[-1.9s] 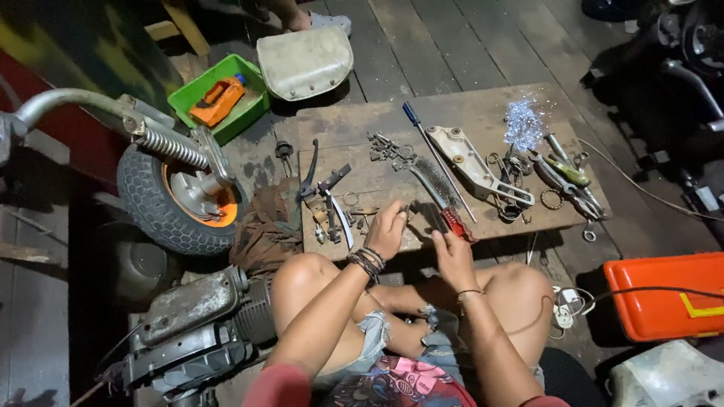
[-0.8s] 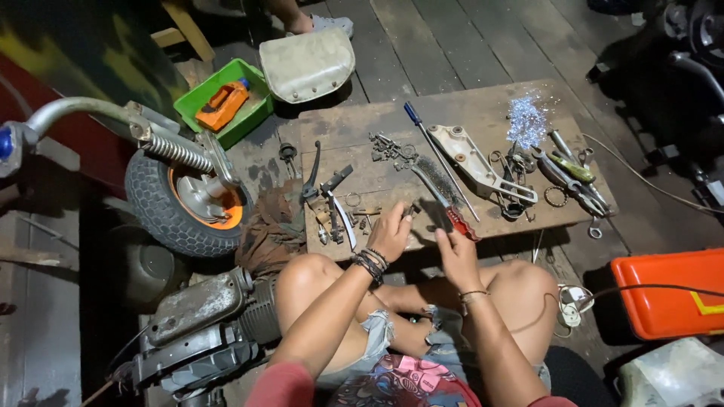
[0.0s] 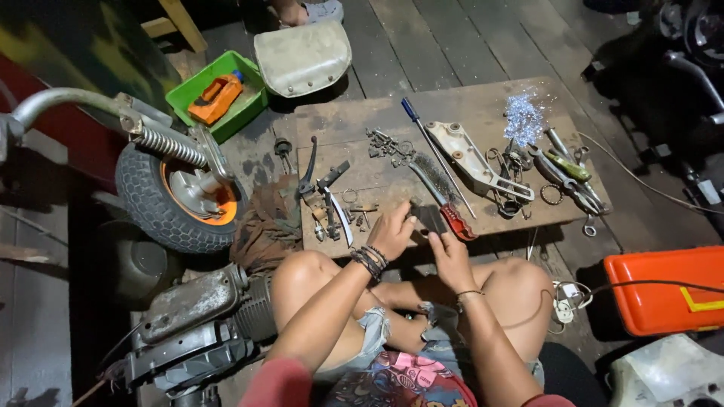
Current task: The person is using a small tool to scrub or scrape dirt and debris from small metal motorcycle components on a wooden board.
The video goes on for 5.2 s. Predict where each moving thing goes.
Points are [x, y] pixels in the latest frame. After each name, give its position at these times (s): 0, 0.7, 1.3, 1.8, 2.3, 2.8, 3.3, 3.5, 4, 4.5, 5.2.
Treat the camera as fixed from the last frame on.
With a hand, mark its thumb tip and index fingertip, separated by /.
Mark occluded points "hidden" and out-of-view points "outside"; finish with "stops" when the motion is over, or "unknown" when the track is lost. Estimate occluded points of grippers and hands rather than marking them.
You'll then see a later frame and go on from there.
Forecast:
dark flat tapered metal bracket: [430, 219] [431, 218] [430, 217] [423, 211] [420, 198] [392, 190] [392, 165] [389, 179] [393, 184] stops
small dark piece of sandpaper: [413, 209] [411, 208] [409, 207] [400, 202] [388, 191] [376, 186] hidden hidden hidden hidden hidden
left hand: [414, 220]/[409, 222] [411, 218]/[409, 220] [407, 215]/[403, 201] [398, 208]/[400, 199] [388, 195]/[390, 205] [374, 195]/[379, 188] [384, 177]/[388, 187] [371, 185]/[380, 184] [376, 189]/[380, 189] [386, 197]/[390, 193] [392, 201]/[389, 206]
right hand: [433, 237]/[431, 245] [432, 236]/[434, 251] [433, 237]/[432, 248] [428, 228]/[427, 242] [435, 215]/[426, 224] [405, 208]/[403, 204] [406, 186]/[403, 179] [405, 196]/[404, 189] [407, 195]/[407, 193] [410, 197]/[409, 194] [410, 201]/[411, 196]

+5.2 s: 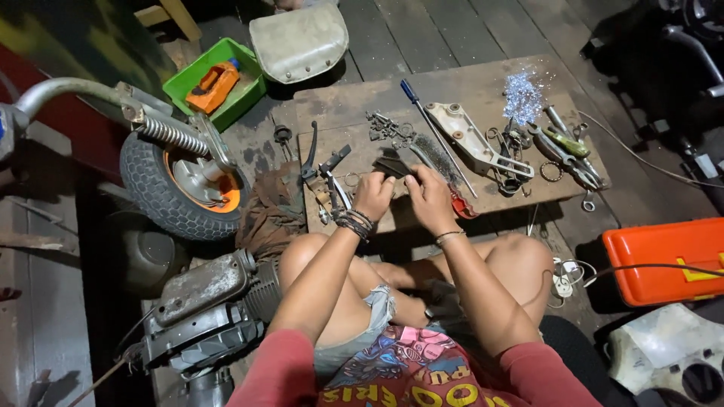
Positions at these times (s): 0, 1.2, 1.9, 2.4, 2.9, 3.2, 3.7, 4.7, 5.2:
dark flat tapered metal bracket: [393, 165] [398, 169] [398, 171] [404, 172] stops
left hand: [392, 180]/[389, 186] [384, 173]/[381, 161] [389, 183]/[394, 178] [392, 180]/[401, 176] [400, 181]/[402, 177] [398, 179]/[395, 172] [403, 185]/[403, 171] [403, 186]/[402, 180] [390, 175]/[393, 168]
right hand: [409, 178]/[410, 174] [412, 180]/[412, 176] [412, 186]/[409, 189] [416, 187]/[413, 187] [422, 187]/[419, 187] [422, 191]/[419, 188] [424, 188]/[420, 187] [421, 189]/[418, 184] [418, 191]/[417, 188]

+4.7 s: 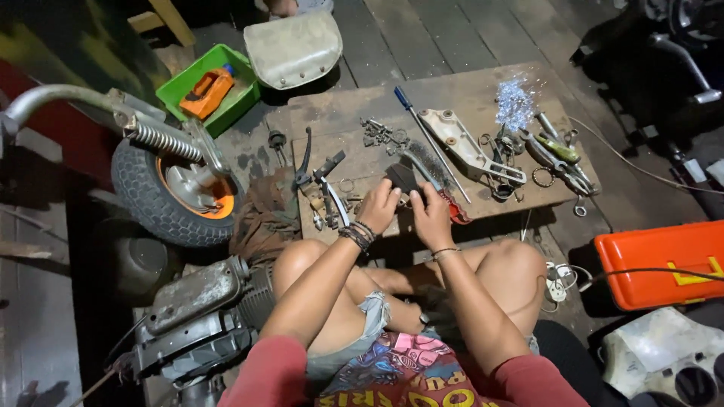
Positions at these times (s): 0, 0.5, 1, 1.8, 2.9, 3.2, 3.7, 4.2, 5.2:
dark flat tapered metal bracket: [403, 177] [401, 180] [398, 177] [395, 175] [377, 166] [374, 163] [381, 168] [390, 172] [394, 173]
left hand: [396, 191]/[395, 185] [383, 180]/[386, 173] [392, 188]/[392, 187] [389, 185]/[388, 191] [372, 178]/[375, 182] [370, 176]/[373, 180] [373, 175]/[374, 175] [388, 185]/[381, 186] [389, 187]/[386, 180]
right hand: [415, 194]/[411, 189] [412, 196]/[411, 193] [410, 192]/[409, 190] [409, 191]/[408, 187] [390, 180]/[390, 175] [387, 177]/[385, 175] [395, 183]/[396, 182] [405, 185]/[404, 184] [406, 187]/[405, 188]

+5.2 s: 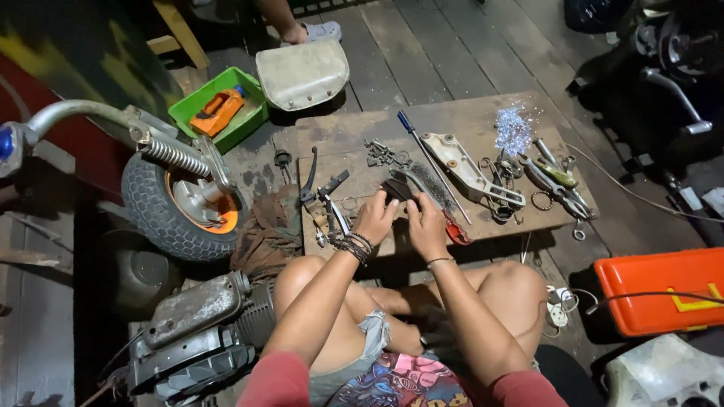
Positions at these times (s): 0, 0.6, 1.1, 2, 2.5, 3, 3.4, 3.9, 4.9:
dark flat tapered metal bracket: [398, 189] [405, 196] [401, 192] [404, 195] [402, 193] [403, 195] [405, 201] [420, 218] [413, 216]
left hand: [393, 202]/[390, 195] [393, 198]/[388, 188] [395, 204]/[392, 193] [390, 197]/[387, 187] [396, 202]/[393, 189] [398, 201]/[396, 205] [397, 208]/[403, 202] [407, 223]/[415, 213] [403, 224]/[407, 215]
right hand: [410, 202]/[409, 204] [416, 210]/[414, 212] [412, 207]/[411, 207] [414, 210]/[414, 210] [413, 208]/[413, 208] [415, 210]/[413, 209] [415, 222]/[416, 214] [434, 362]/[440, 354] [440, 316]/[438, 314]

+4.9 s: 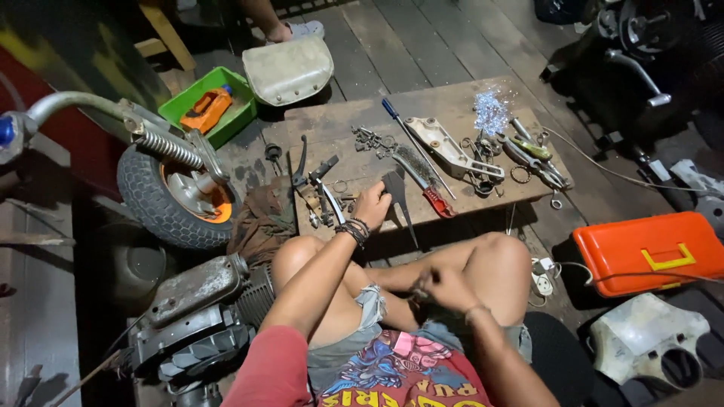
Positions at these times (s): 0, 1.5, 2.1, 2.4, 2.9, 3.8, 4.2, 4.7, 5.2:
dark flat tapered metal bracket: [396, 190] [376, 144] [377, 149] [384, 154] [381, 154] stops
left hand: [387, 197]/[390, 190] [372, 158]/[376, 166] [374, 163]/[378, 168] [375, 160]/[378, 165] [372, 158]/[376, 162] [372, 159]/[375, 162] [374, 161]/[377, 161] [365, 160]/[369, 160] [363, 155]/[365, 159]
right hand: [426, 279]/[425, 279] [384, 166]/[385, 174] [382, 169]/[383, 179] [391, 175]/[389, 184] [391, 173]/[390, 185] [393, 177]/[392, 190] [391, 173]/[391, 184] stops

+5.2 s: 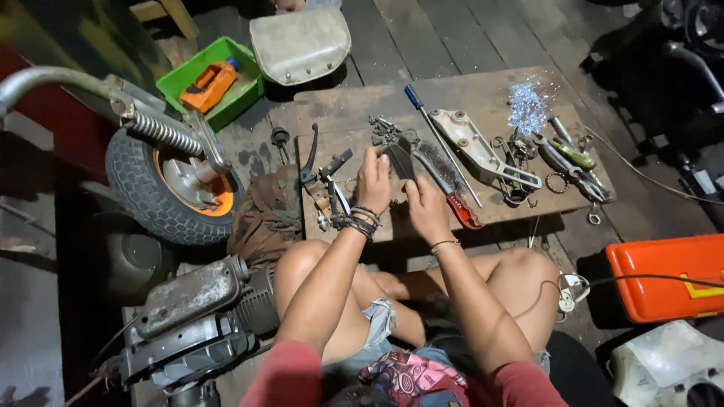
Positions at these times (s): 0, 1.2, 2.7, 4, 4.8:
small dark piece of sandpaper: [382, 150] [395, 165] [390, 162] stops
left hand: [383, 158]/[385, 161] [400, 168]/[402, 167] [399, 170]/[395, 166] stops

